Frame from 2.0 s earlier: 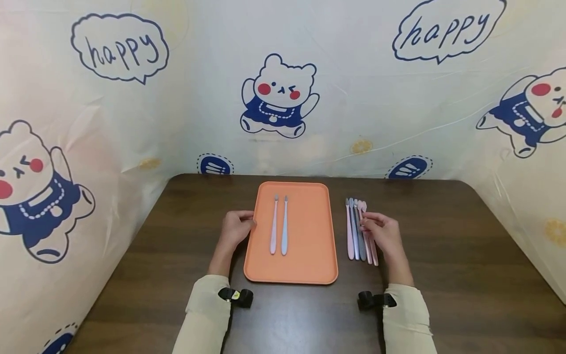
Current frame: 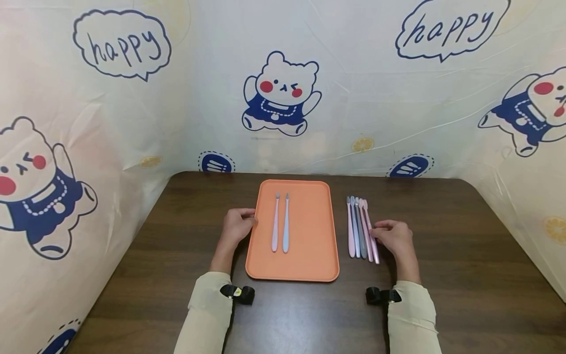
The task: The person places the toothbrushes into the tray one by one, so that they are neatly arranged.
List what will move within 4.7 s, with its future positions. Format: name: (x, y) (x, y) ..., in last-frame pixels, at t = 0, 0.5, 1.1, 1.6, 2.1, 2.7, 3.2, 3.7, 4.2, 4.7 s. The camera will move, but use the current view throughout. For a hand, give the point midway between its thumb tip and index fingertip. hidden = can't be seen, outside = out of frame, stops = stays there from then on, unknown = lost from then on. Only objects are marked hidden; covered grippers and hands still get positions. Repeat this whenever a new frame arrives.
pink toothbrush: (371, 232) (372, 232) (375, 232) (375, 229) (373, 226) (369, 226) (367, 225) (357, 224) (349, 224) (343, 224)
right hand: (365, 230) (365, 231) (366, 230) (367, 227) (366, 222) (361, 220) (359, 220) (349, 220) (340, 220) (336, 221)

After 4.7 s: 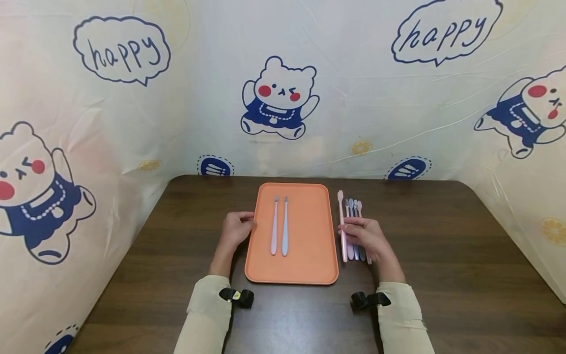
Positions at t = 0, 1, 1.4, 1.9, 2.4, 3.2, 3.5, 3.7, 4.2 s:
pink toothbrush: (342, 226) (332, 226) (328, 227) (322, 228) (319, 228) (311, 227) (306, 224) (303, 225) (299, 225)
right hand: (334, 224) (324, 222) (320, 223) (315, 226) (312, 225) (303, 222) (298, 222) (295, 223) (290, 222)

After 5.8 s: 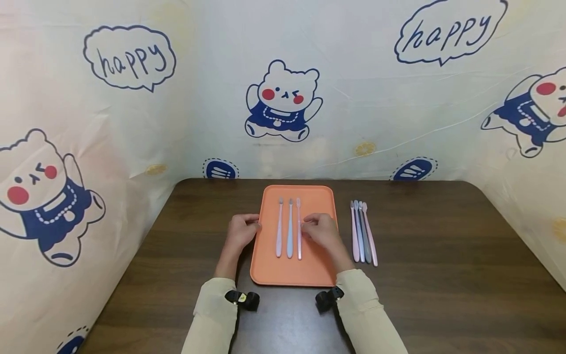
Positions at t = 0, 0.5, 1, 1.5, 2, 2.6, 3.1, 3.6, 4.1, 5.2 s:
right hand: (294, 224) (303, 227) (312, 229) (316, 228) (330, 225) (347, 223) (361, 224) (365, 228) (367, 233) (366, 237)

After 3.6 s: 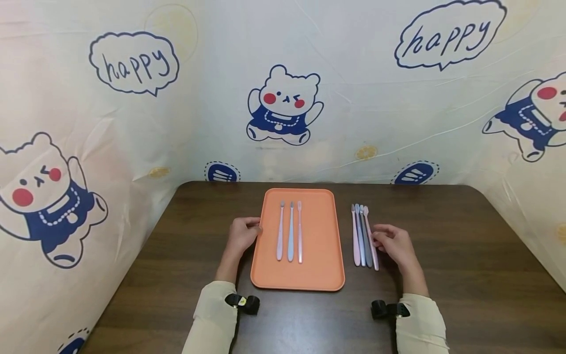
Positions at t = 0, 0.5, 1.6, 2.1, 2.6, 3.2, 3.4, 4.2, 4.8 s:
right hand: (367, 232) (368, 237) (367, 240) (366, 243) (368, 240) (367, 238) (367, 237) (360, 232) (355, 230)

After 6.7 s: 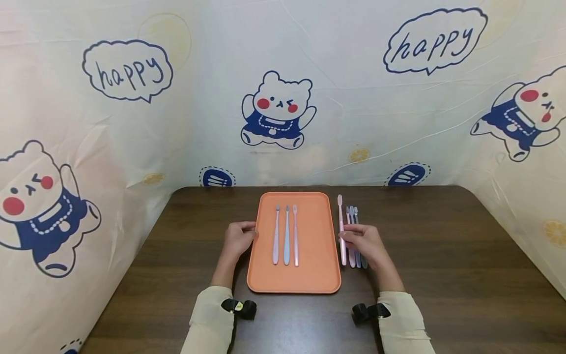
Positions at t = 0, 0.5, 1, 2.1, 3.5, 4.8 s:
pink toothbrush: (341, 230) (335, 231) (331, 231) (318, 233) (306, 234) (306, 235)
right hand: (334, 231) (326, 233) (323, 233) (310, 234) (299, 235) (298, 237)

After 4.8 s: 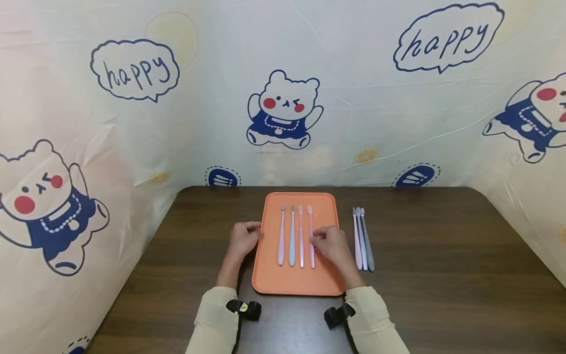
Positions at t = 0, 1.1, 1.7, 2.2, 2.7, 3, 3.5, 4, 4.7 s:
right hand: (304, 238) (305, 238) (308, 240) (312, 239) (324, 235) (330, 233) (345, 233) (357, 234) (362, 237)

